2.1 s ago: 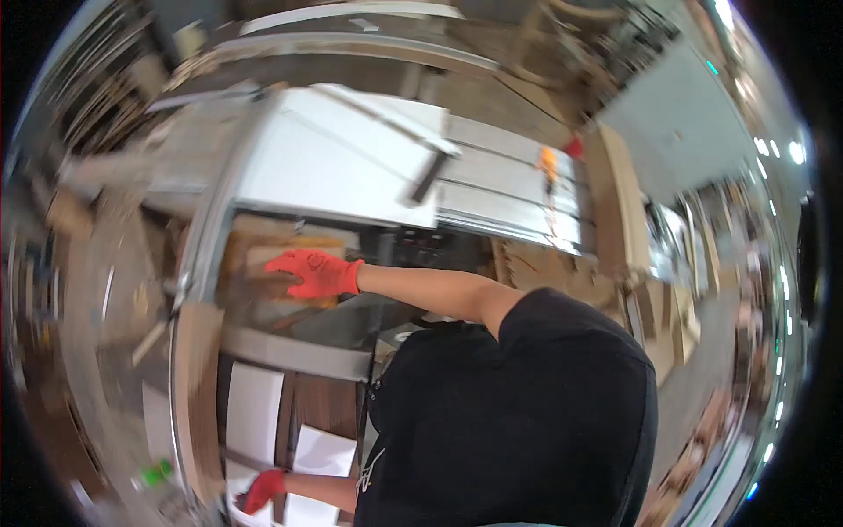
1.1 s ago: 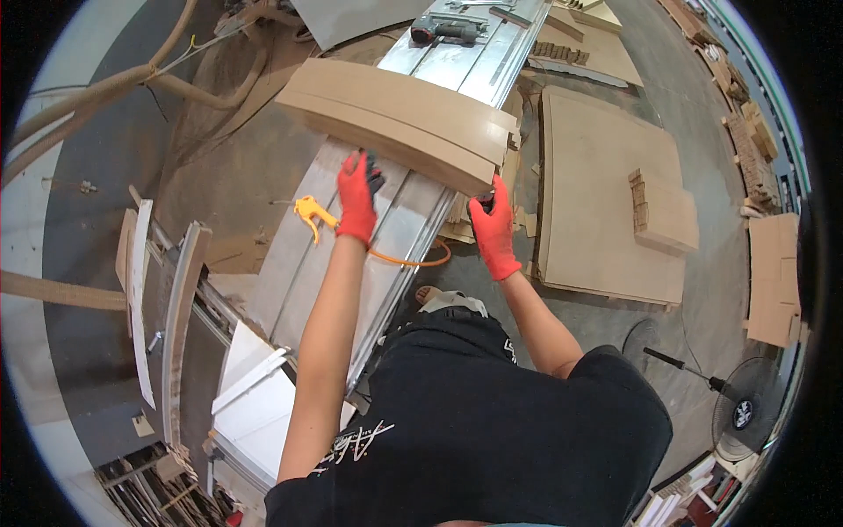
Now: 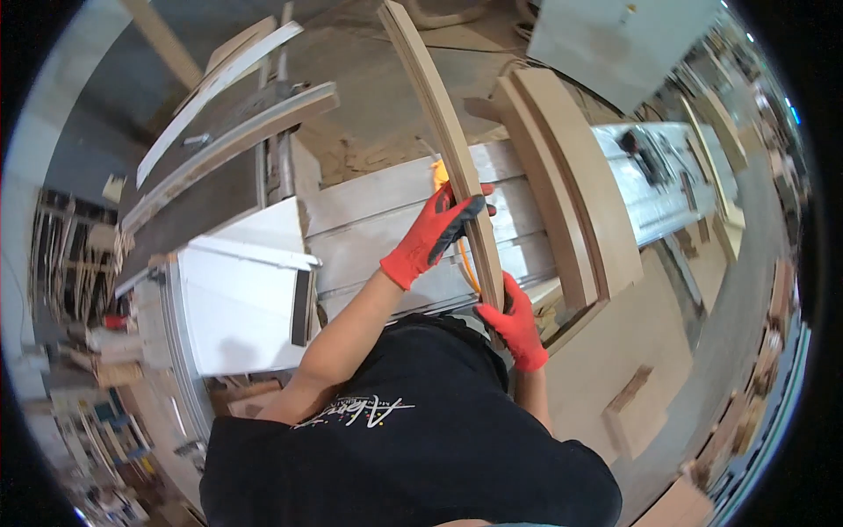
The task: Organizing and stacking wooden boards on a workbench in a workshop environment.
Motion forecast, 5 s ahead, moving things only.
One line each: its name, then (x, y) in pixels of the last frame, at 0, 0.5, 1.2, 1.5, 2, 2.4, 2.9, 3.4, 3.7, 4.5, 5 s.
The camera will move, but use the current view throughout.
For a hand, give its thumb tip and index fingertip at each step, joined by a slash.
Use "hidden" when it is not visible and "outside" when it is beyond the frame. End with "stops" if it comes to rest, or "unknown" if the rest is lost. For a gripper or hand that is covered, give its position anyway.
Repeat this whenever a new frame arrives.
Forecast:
bundle of long MDF strips: (457, 161) (354, 165) (251, 192) (182, 212) (182, 220) (198, 230) (182, 223) (214, 261) (223, 259) (239, 259) (250, 251)
left hand: (478, 201)/(480, 178) (378, 195)/(382, 168) (268, 194)/(280, 197) (184, 225)/(187, 217) (184, 238)/(174, 228) (191, 248)/(187, 240) (181, 236)/(185, 227) (205, 258)/(206, 252) (216, 258)/(218, 254) (225, 250)/(226, 252) (231, 240)/(232, 242)
right hand: (479, 307)/(485, 276) (442, 314)/(433, 274) (390, 300)/(380, 266) (297, 288)/(288, 260) (253, 284)/(254, 269) (263, 282)/(261, 266) (271, 285)/(262, 257) (274, 284)/(275, 267) (279, 282)/(277, 262) (294, 279)/(276, 259) (288, 272)/(275, 256)

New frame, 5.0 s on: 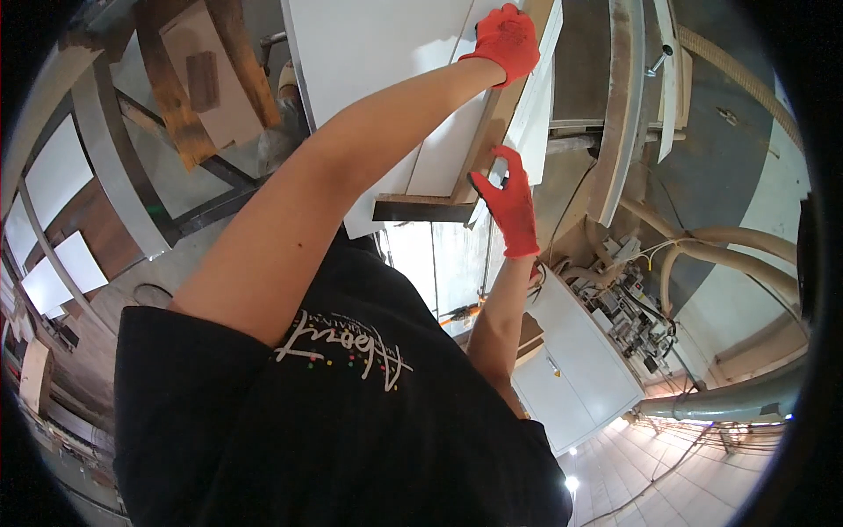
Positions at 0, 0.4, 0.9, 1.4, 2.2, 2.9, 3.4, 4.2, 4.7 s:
bundle of long MDF strips: (507, 92) (506, 97) (507, 107) (505, 108) (509, 60) (499, 57) (505, 59) (496, 30) (503, 48)
sliding saw table with white jig: (395, 46) (395, 46) (395, 46) (395, 46) (411, 18) (405, 12) (418, 11) (376, 16) (400, 10)
left hand: (524, 44)/(516, 35) (534, 59)/(525, 19) (536, 73)/(524, 25) (532, 80)/(528, 27) (539, 55)/(531, 7) (532, 53)/outside (535, 55)/(526, 2) (534, 42)/outside (539, 46)/outside
right hand: (473, 175)/(493, 150) (459, 176)/(495, 153) (467, 173)/(501, 154) (476, 167)/(503, 151) (476, 106)/(503, 92) (468, 103)/(494, 87) (467, 105)/(495, 88) (463, 86)/(496, 85) (469, 95)/(494, 80)

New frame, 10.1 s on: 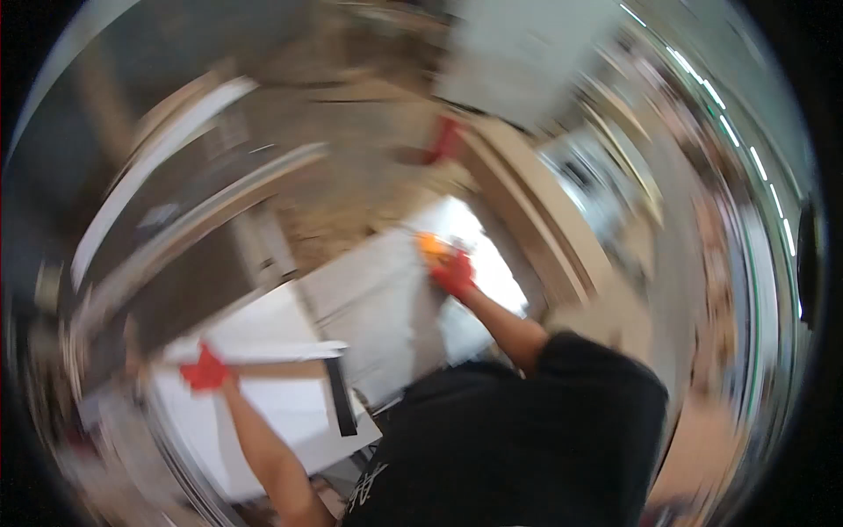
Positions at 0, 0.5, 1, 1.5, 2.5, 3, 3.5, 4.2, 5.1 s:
bundle of long MDF strips: (234, 370) (224, 360) (245, 346) (231, 356) (231, 359) (240, 353) (245, 357) (225, 435) outside
orange air blow gun: (432, 246) (382, 393) (264, 309) (150, 340) (191, 313) (482, 225) (438, 255) (432, 269) (432, 269)
left hand: (198, 354)/(179, 373) (182, 330)/(167, 359) (206, 324)/(181, 350) (203, 340)/(180, 357) (204, 333)/(180, 361) (212, 335)/(204, 346) (239, 349)/(242, 355) (279, 416)/(269, 421) outside
right hand: (422, 267)/(432, 254) (365, 405)/(365, 399) (278, 310)/(286, 316) (163, 342)/(174, 335) (203, 314)/(214, 316) (492, 248)/(481, 247) (441, 262)/(437, 270) (377, 392)/(337, 360) (386, 517)/outside

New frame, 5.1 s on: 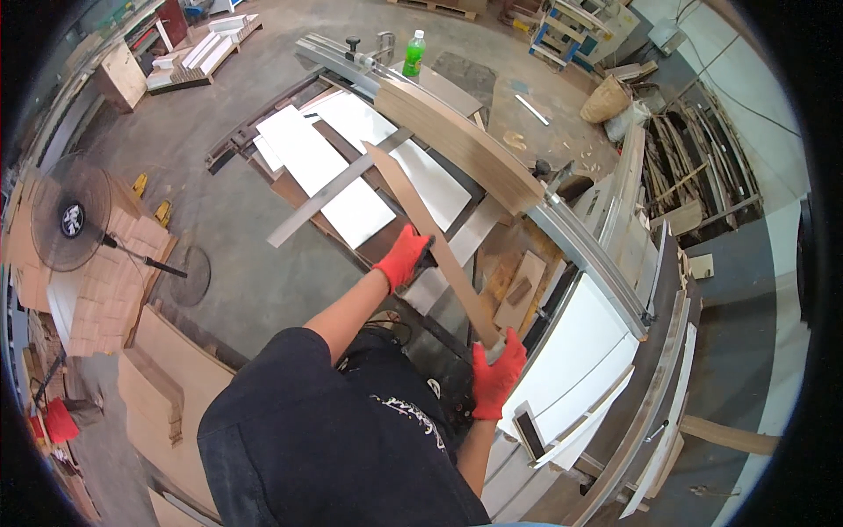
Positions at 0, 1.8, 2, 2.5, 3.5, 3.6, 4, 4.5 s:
left hand: (434, 235)/(431, 230) (523, 494)/(529, 494) outside outside outside outside outside outside
right hand: (478, 347)/(510, 331) outside outside outside outside outside outside outside

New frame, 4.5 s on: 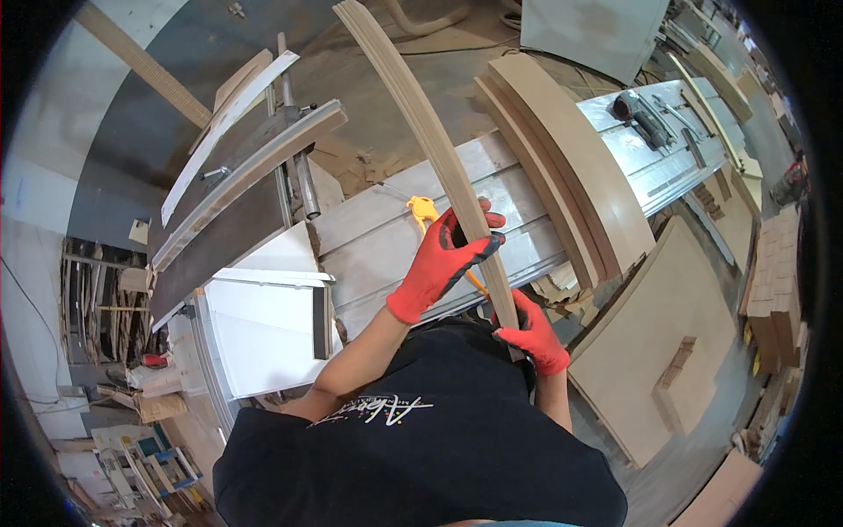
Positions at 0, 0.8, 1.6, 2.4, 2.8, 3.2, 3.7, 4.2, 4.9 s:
bundle of long MDF strips: (448, 169) (325, 208) (273, 236) (234, 265) (236, 270) (216, 278) (197, 306) (212, 320) (219, 316)
left hand: (487, 239)/(488, 206) (333, 377)/(349, 364) (427, 425)/(419, 417) (485, 432)/(458, 431) (489, 414)/(486, 401) (466, 425)/(465, 425) (479, 383)/(466, 413) (500, 381)/(492, 397) (464, 401)/(466, 404)
right hand: (495, 332)/(491, 298) (433, 288)/(421, 263) (343, 273)/(328, 255) (292, 287)/(284, 274) (295, 290)/(287, 277) (288, 294)/(280, 278) (274, 310)/(266, 296) (288, 319)/(276, 304) (294, 320)/(289, 306)

